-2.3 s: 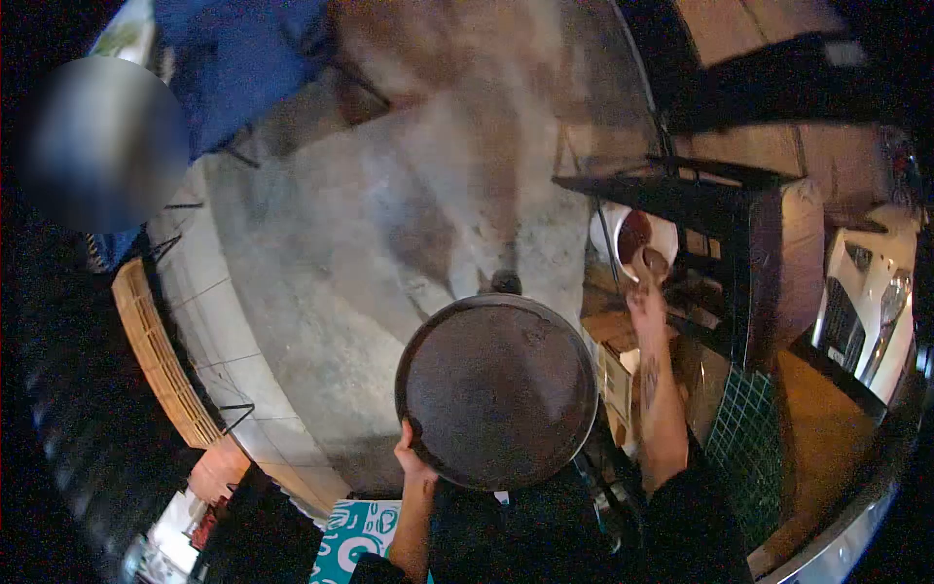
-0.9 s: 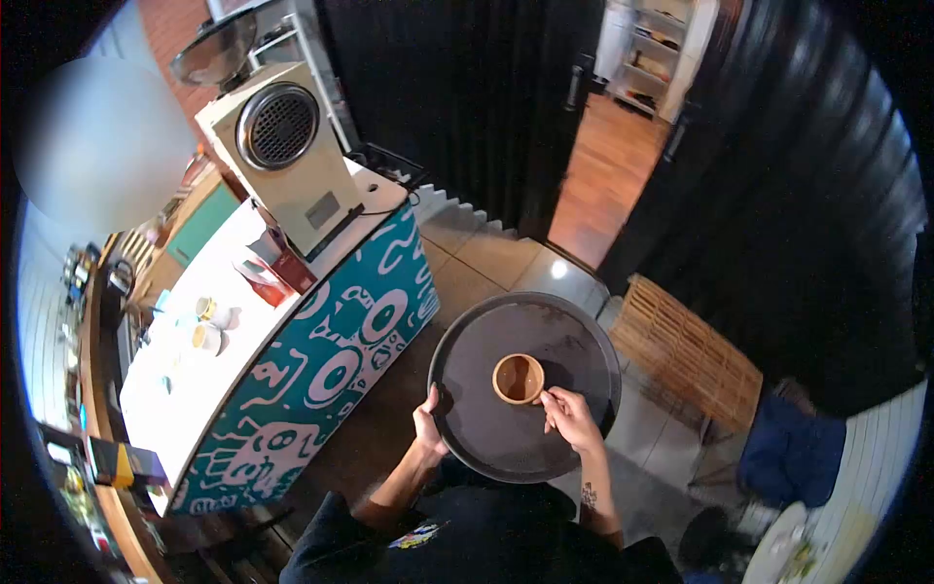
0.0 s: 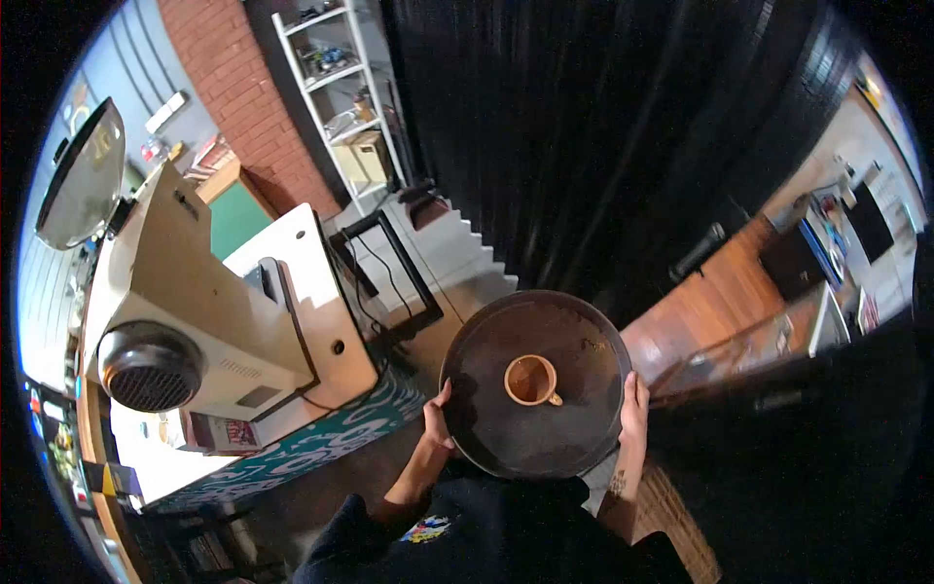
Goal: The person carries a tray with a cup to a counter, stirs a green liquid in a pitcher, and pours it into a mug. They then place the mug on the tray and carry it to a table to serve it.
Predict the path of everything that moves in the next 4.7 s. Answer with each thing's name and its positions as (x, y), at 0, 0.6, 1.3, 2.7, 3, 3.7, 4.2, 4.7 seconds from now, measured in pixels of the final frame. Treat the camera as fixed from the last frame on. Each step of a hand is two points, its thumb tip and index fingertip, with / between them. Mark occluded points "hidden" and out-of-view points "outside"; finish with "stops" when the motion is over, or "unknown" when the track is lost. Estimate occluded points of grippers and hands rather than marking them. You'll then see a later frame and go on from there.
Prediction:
round dark serving tray: (536, 384) (480, 197) (384, 121) (210, 184) (204, 192) (202, 188) (196, 188) hidden
brown ceramic cup: (530, 380) (474, 213) (383, 138) (217, 199) (211, 205) (208, 195) (185, 219) (153, 290)
left hand: (444, 375)/(464, 374) (420, 230)/(428, 235) (351, 150)/(358, 155) (202, 220)/(209, 222) (198, 226)/(205, 229) (199, 218)/(204, 230) (187, 234)/(191, 242) (162, 278)/(155, 300)
right hand: (631, 369)/(623, 364) (544, 179)/(540, 187) (428, 111)/(431, 117) (234, 174)/(235, 174) (226, 177)/(226, 176) (212, 186)/(214, 191) (189, 213)/(193, 212) (156, 284)/(160, 279)

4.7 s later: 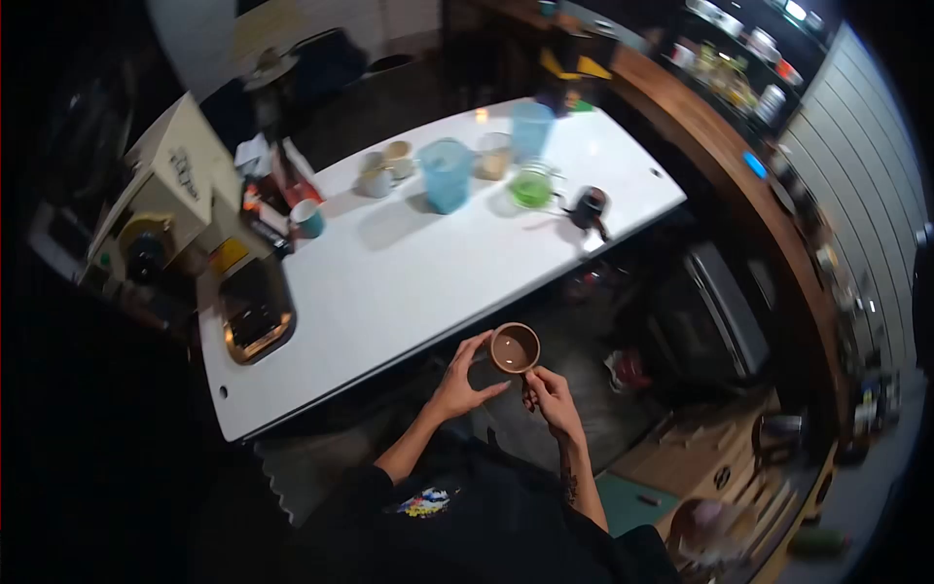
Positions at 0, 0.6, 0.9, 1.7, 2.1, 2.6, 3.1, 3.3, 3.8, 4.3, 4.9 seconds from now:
brown ceramic cup: (514, 347) (352, 280) (326, 269) (309, 252) (308, 243) hidden hidden hidden (310, 242) stops
blue translucent plastic container: (445, 175) (445, 175) (445, 175) (445, 175) (445, 175) (445, 175) (448, 171) (447, 170) (453, 194) (460, 206) (455, 229)
long metal spoon: hidden (460, 166) (460, 166) (460, 166) (460, 166) (460, 166) (461, 168) (459, 168) (465, 191) (467, 200) (438, 229)
left hand: (507, 383)/(492, 328) (362, 291)/(325, 269) (334, 276)/(301, 257) (320, 253)/(291, 243) (319, 234)/(286, 224) (318, 214)/(288, 207) (316, 211)/(286, 205) (316, 212)/(291, 205) (393, 230)/(384, 207) (470, 230)/(441, 187) (460, 248)/(433, 208)
right hand: (529, 368)/(525, 383) (366, 283)/(367, 299) (338, 268)/(343, 282) (436, 218)/(436, 226) (451, 205)/(450, 213) (458, 191)/(487, 171) (435, 185)/(474, 155) (433, 183)/(466, 155) (442, 210)/(470, 182) (475, 194)/(493, 199) (446, 251)/(441, 235)

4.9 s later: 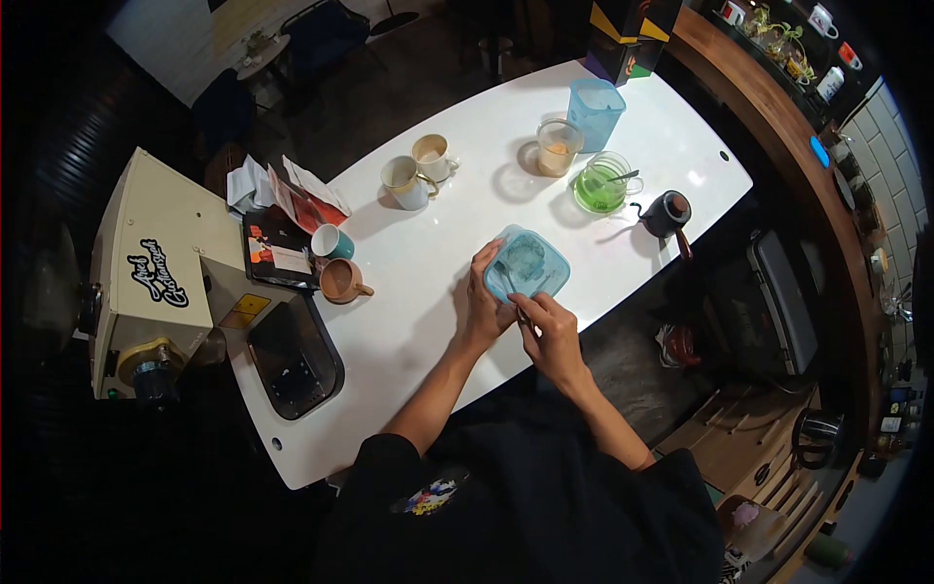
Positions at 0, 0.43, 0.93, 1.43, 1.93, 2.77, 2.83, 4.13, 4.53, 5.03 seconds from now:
blue translucent plastic container: (525, 267) (533, 275) (527, 275) (526, 274) (512, 267) (510, 263) (507, 261) (498, 255) (499, 219) (519, 197)
long metal spoon: (511, 286) (542, 279) (543, 287) (540, 287) (527, 283) (517, 275) (528, 278) (503, 274) (503, 246) hidden
left hand: (533, 292)/(497, 246) (539, 290)/(505, 255) (536, 289)/(499, 250) (536, 291)/(495, 245) (535, 286)/(479, 250) (529, 280)/(478, 246) (525, 277)/(473, 244) (523, 276)/(462, 224) (518, 245)/(475, 201) (535, 227)/(486, 175)
right hand: (521, 310)/(515, 292) (546, 307)/(542, 285) (549, 297)/(545, 280) (545, 293)/(541, 278) (541, 313)/(537, 293) (531, 303)/(528, 283) (529, 303)/(528, 283) (511, 289)/(516, 270) (526, 280)/(539, 252) (595, 283)/(600, 271)

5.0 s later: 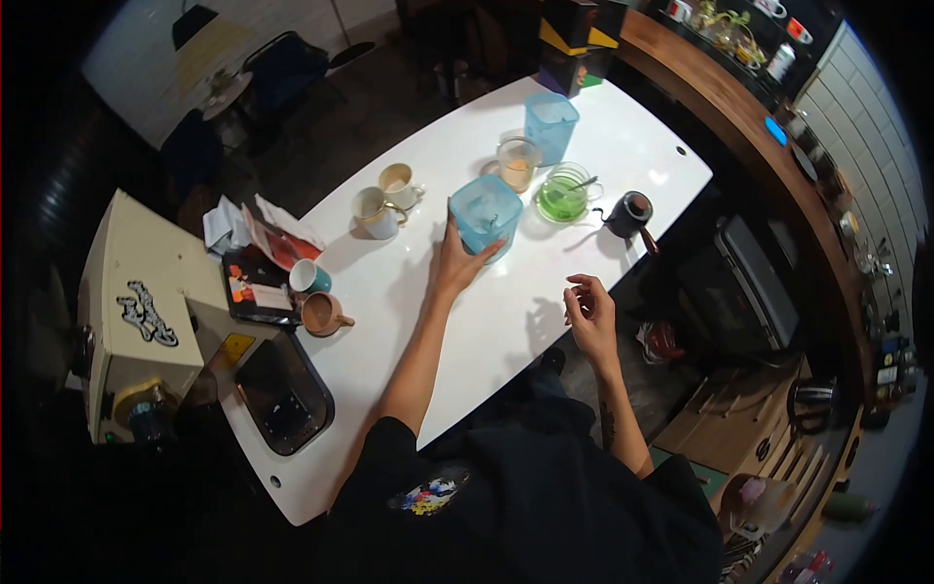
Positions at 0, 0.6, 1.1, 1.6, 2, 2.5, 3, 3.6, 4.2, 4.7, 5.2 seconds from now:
blue translucent plastic container: (485, 216) (490, 215) (490, 215) (486, 213) (497, 213) (523, 197) stops
long metal spoon: hidden hidden hidden (484, 227) (504, 230) (528, 215) (554, 199) stops
black gooseneck kettle: (629, 215) (629, 215) (629, 215) (631, 213) (634, 209) (638, 193) stops
grey mug with gold handle: (375, 213) (375, 213) (375, 213) (375, 213) (375, 213) (375, 213) (375, 213) (371, 212) (387, 251) (411, 281) (435, 289)
cream ceramic mug: (398, 185) (398, 185) (398, 185) (398, 185) (398, 185) (398, 185) (398, 185) (396, 185) (417, 204) (455, 237) (488, 257)
left hand: (503, 243)/(452, 198) (551, 285)/(557, 295) (604, 289)/(596, 279) (519, 240)/(458, 215) (522, 231)/(478, 215) (547, 218)/(501, 195) (420, 242)/(377, 229) (394, 206)/(345, 206) (408, 254)/(372, 236) (436, 289)/(394, 261) (458, 298)/(418, 269)
right hand: (566, 289)/(569, 277) (644, 319)/(639, 319) (671, 295)/(666, 296) (638, 233)/(658, 198) (644, 231)/(654, 193) (648, 209)/(662, 179) (526, 262)/(522, 261) (408, 185)/(411, 176) (425, 215)/(428, 230) (471, 251)/(477, 266) (505, 275)/(509, 291)

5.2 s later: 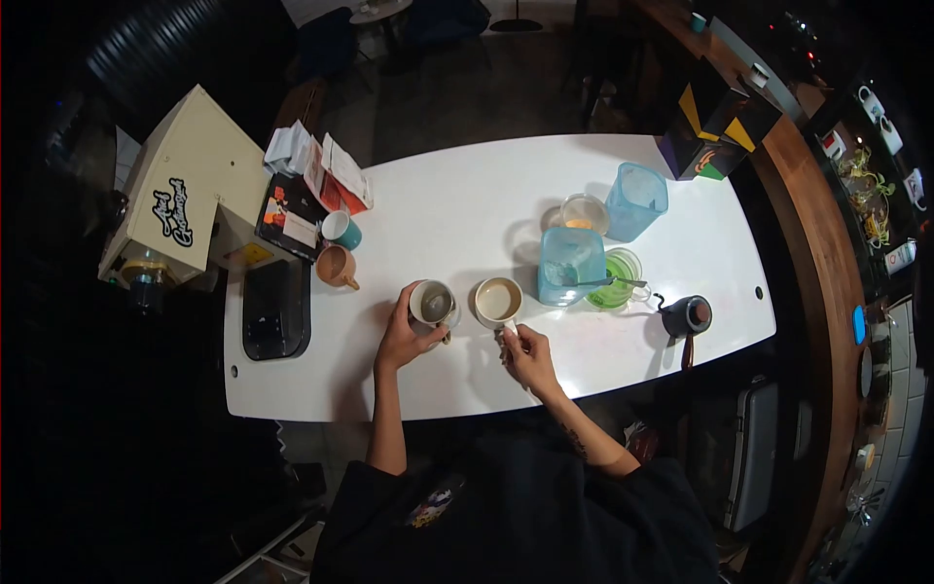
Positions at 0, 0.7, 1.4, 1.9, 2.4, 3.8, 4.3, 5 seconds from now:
blue translucent plastic container: (572, 264) (572, 264) (572, 264) (572, 264) (572, 264) (571, 263) (528, 234) (526, 223)
long metal spoon: (590, 283) (590, 283) (590, 283) (590, 283) (590, 283) (587, 284) (546, 249) (550, 231)
grey mug with gold handle: (432, 305) (464, 319) (466, 318) (467, 318) (456, 308) stops
cream ceramic mug: (498, 302) (517, 316) (516, 316) (513, 313) (501, 301) (512, 304) stops
small glass pitcher: (617, 279) (617, 279) (617, 279) (617, 279) (617, 279) (617, 277) (612, 280) (594, 302)
small metal spoon: (632, 283) (632, 283) (632, 283) (632, 283) (632, 283) (622, 277) (620, 281) (603, 304)
left hand: (447, 325)/(427, 279) (482, 341)/(460, 293) (484, 342)/(454, 291) (480, 334)/(450, 291) (471, 325)/(442, 280) (577, 289)/(580, 216) (541, 257)/(528, 185) (526, 251)/(494, 184)
right hand: (504, 327)/(502, 342) (525, 342)/(522, 358) (532, 341)/(528, 344) (526, 338)/(521, 352) (513, 328)/(508, 338) (637, 295)/(647, 271) (639, 298)/(642, 278) (622, 317)/(628, 295)

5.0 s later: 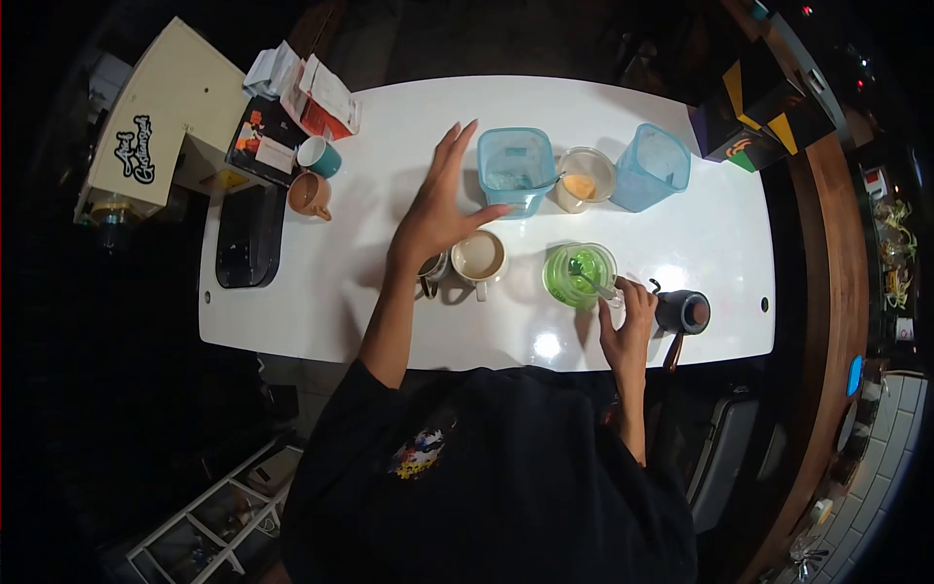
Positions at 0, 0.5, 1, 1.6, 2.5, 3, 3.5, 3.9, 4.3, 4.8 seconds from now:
cream ceramic mug: (479, 257) (479, 257) (473, 258) (514, 269) stops
small glass pitcher: (579, 274) (579, 274) (579, 265) (578, 264) (581, 256) (585, 255) (585, 252) (583, 251) (583, 251) (574, 257)
small metal spoon: (590, 279) (590, 275) (586, 261) (591, 262) (591, 251) (595, 251) (595, 247) (593, 246) (592, 247) (581, 253)
left hand: (505, 204)/(476, 122) (483, 331)/(474, 316) (485, 289)/(499, 302) (501, 292)/(502, 311) (497, 283)/(495, 303) (499, 283)/(497, 303) stops
right hand: (608, 298)/(619, 275) (606, 272)/(605, 296) (606, 254)/(613, 274) (589, 266)/(607, 263) (591, 258)/(611, 250) (597, 257)/(617, 249) (597, 251)/(619, 243) (599, 250)/(620, 241) (598, 251)/(620, 240) (580, 261)/(595, 244)

